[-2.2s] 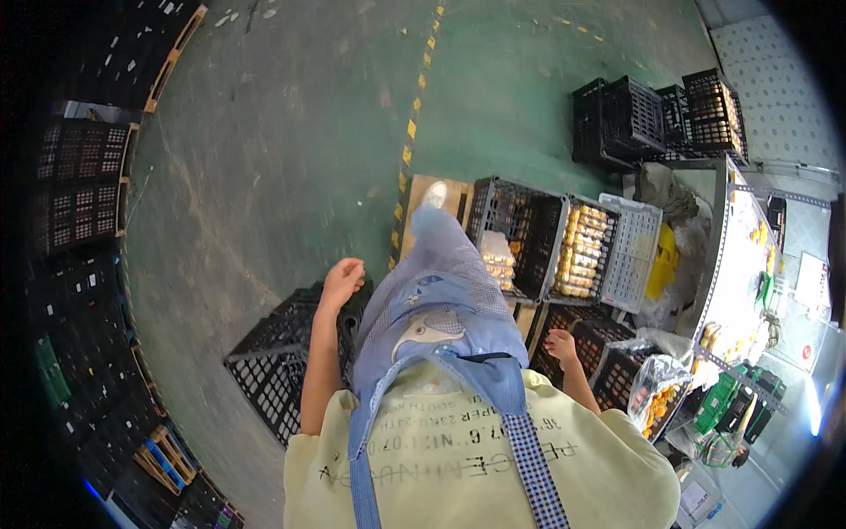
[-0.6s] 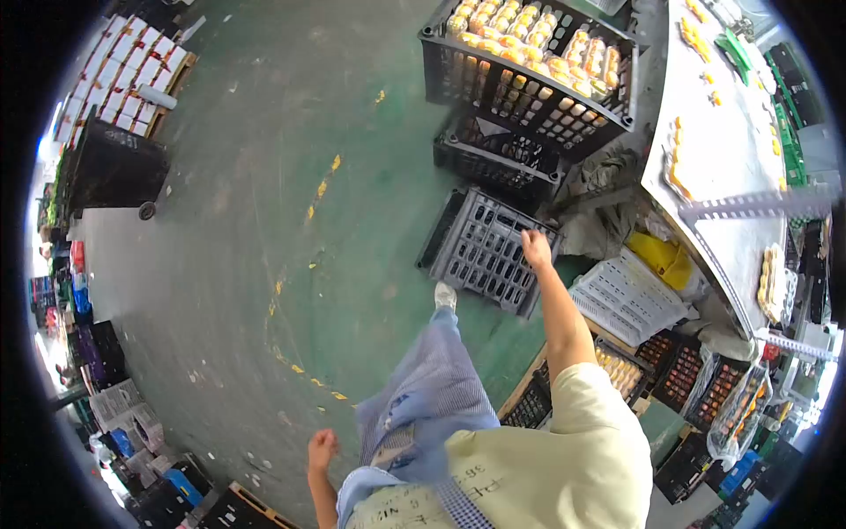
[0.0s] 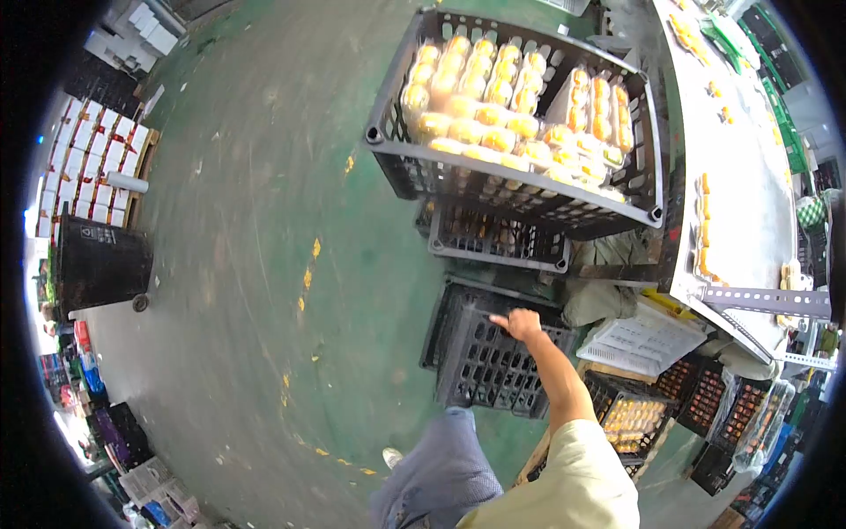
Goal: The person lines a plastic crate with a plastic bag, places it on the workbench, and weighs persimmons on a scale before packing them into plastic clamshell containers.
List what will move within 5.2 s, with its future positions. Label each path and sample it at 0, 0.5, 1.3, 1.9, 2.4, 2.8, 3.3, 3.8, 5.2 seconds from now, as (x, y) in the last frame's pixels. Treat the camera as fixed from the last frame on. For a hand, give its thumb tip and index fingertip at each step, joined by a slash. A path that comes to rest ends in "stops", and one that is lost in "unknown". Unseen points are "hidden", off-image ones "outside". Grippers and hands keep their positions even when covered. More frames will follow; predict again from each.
black plastic crate: (502, 360) (499, 401) (393, 416) (298, 276) (282, 173) (315, 113) (353, 55) (416, 42) (470, 78)
clear plastic bag with cardboard sheet inside: hidden hidden hidden hidden (622, 148) (622, 148) (622, 148) (622, 148) (596, 61)
left hand: (344, 528)/(350, 527) (298, 489)/(300, 494) (153, 232)/(157, 232) (172, 157)/(173, 159) outside outside outside outside outside
right hand: (493, 322)/(514, 328) (492, 367)/(525, 374) (434, 438)/(445, 456) (292, 259)/(290, 299) (283, 134)/(260, 160) (317, 63)/(293, 81) (364, 4)/(344, 13) (431, 6)/(417, 9) (592, 19)/(592, 24)

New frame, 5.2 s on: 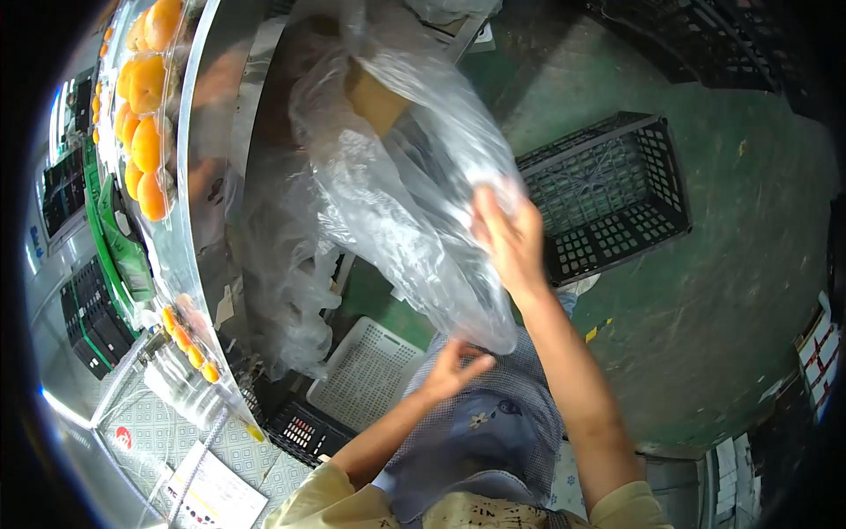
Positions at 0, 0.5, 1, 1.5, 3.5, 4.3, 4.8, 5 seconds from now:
clear plastic bag with cardboard sheet inside: (403, 179) (513, 206) (582, 256) (557, 276) (605, 209) (611, 200) (597, 217) (593, 219)
left hand: (480, 350)/(472, 330) (524, 210)/(502, 173) (505, 294)/(506, 301) (606, 371)/(604, 307) unknown
right hand: (482, 196)/(476, 186) (665, 344)/(648, 342) (661, 401)/(655, 392) (656, 374)/(687, 368) (559, 344)/(555, 340) (624, 356)/(609, 364) (609, 348)/(596, 357) (594, 349)/(580, 356)

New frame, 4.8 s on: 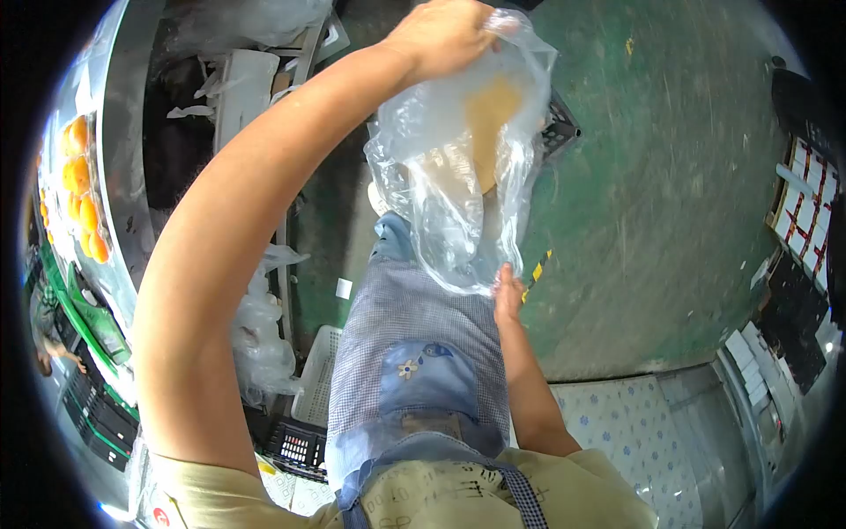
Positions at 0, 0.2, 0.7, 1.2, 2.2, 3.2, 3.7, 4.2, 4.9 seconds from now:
black plastic crate: (553, 126) (553, 126) (553, 126) (553, 126) (553, 126) (553, 126) (452, 144) (438, 107) (259, 369)
clear plastic bag with cardboard sheet inside: (459, 152) (459, 155) (467, 122) (497, 113) (488, 137) (455, 157) (471, 162) (466, 130) (321, 249)
left hand: (487, 39)/(484, 34) (468, 40)/(467, 33) outside (486, 26)/(490, 12) (452, 94)/(427, 100) (397, 166)/(385, 155) (375, 154)/(382, 156) (349, 122)/(334, 127) (306, 375)/(285, 339)
right hand: (507, 265)/(498, 279) (496, 271)/(486, 283) (542, 213)/(584, 203) (595, 167)/(598, 157) (566, 161)/(557, 162) (425, 263)/(410, 243) (487, 203)/(489, 214) (519, 188)/(521, 185) (537, 336)/(580, 324)

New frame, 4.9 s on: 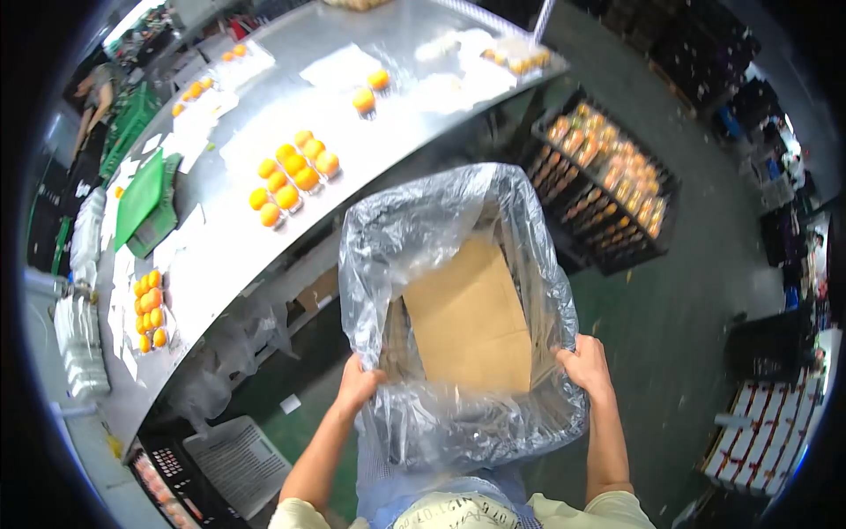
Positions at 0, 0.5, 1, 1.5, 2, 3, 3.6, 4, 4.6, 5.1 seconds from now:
black plastic crate: (463, 317) (502, 298) (427, 30) outside outside outside outside stops
clear plastic bag with cardboard sheet inside: (463, 317) (498, 307) (415, 33) outside outside outside outside stops
left hand: (381, 380)/(382, 351) (366, 434)/(354, 388) (279, 52)/(285, 26) outside outside outside outside outside (232, 80)/(235, 90) (184, 200)/(188, 181)
right hand: (560, 349)/(571, 355) (669, 339)/(656, 326) outside outside outside outside outside outside (316, 125)/(314, 122) (254, 178)/(252, 176)

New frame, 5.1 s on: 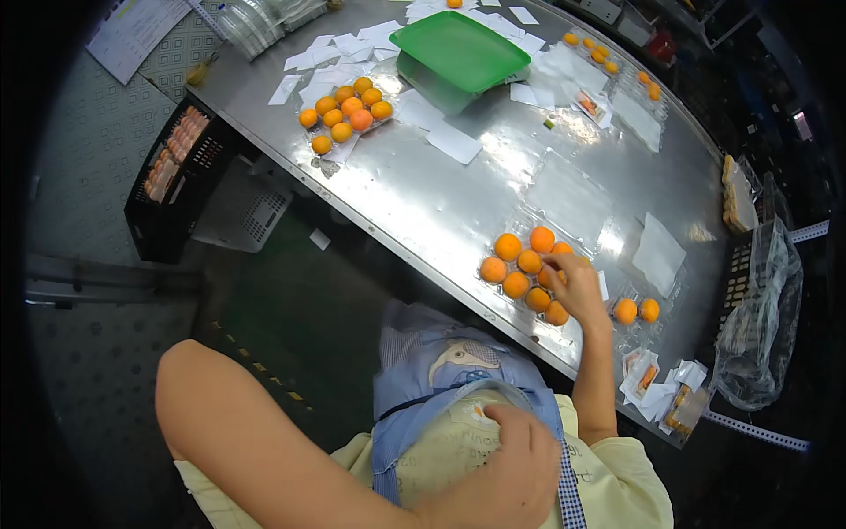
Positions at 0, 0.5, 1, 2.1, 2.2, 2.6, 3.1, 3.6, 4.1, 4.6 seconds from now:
clear clamshell of persimmons: (344, 114) (344, 114) (346, 117) (465, 50) stops
left hand: (498, 491)/(522, 466) (299, 124)/(300, 124) (299, 100)/(303, 108) (471, 2)/(468, 9) (472, 8)/(469, 15) outside (291, 104)/(293, 110) (298, 114)/(299, 121) (295, 113)/(297, 121) (308, 115)/(310, 122)
right hand: (550, 269)/(550, 260) (409, 142)/(412, 136) (391, 107)/(393, 110) (476, 62)/(483, 67) (473, 64)/(481, 71) (469, 75)/(479, 82) (443, 141)/(447, 141) (420, 153)/(425, 155) (468, 217)/(474, 218) (546, 314)/(550, 316)

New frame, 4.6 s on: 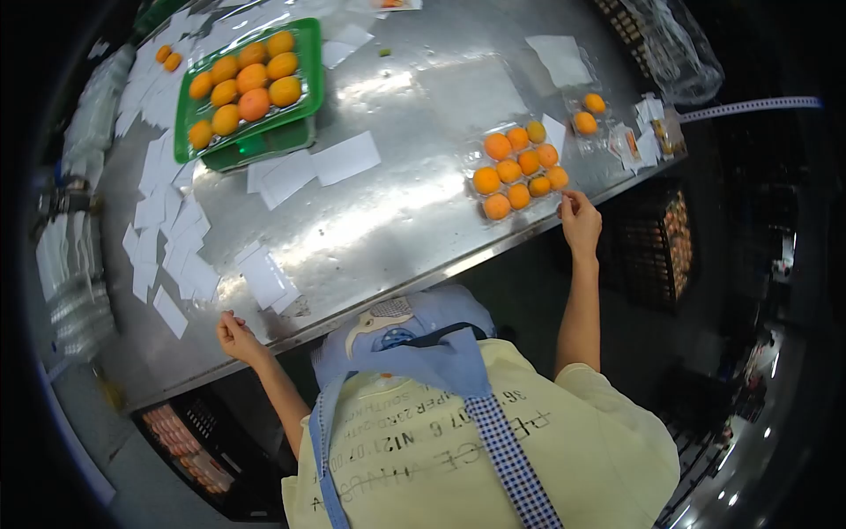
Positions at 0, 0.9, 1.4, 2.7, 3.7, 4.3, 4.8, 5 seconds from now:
orange persimmon: (509, 171) (509, 171) (482, 159) (472, 185) (464, 201) (476, 189) (469, 197) (481, 189)
left hand: (224, 311)/(234, 310) (372, 234)/(374, 238) (437, 195)/(437, 198) (470, 190)/(469, 172) (449, 185)/(459, 188) (448, 174)/(462, 176) (459, 187)/(461, 184) (463, 187)/(461, 184)
right hand: (565, 197)/(566, 195) (547, 185)/(542, 182) (495, 166)/(499, 150) (486, 191)/(480, 164) (472, 213)/(467, 182) (480, 202)/(479, 173) (479, 206)/(470, 182) (498, 188)/(485, 178)

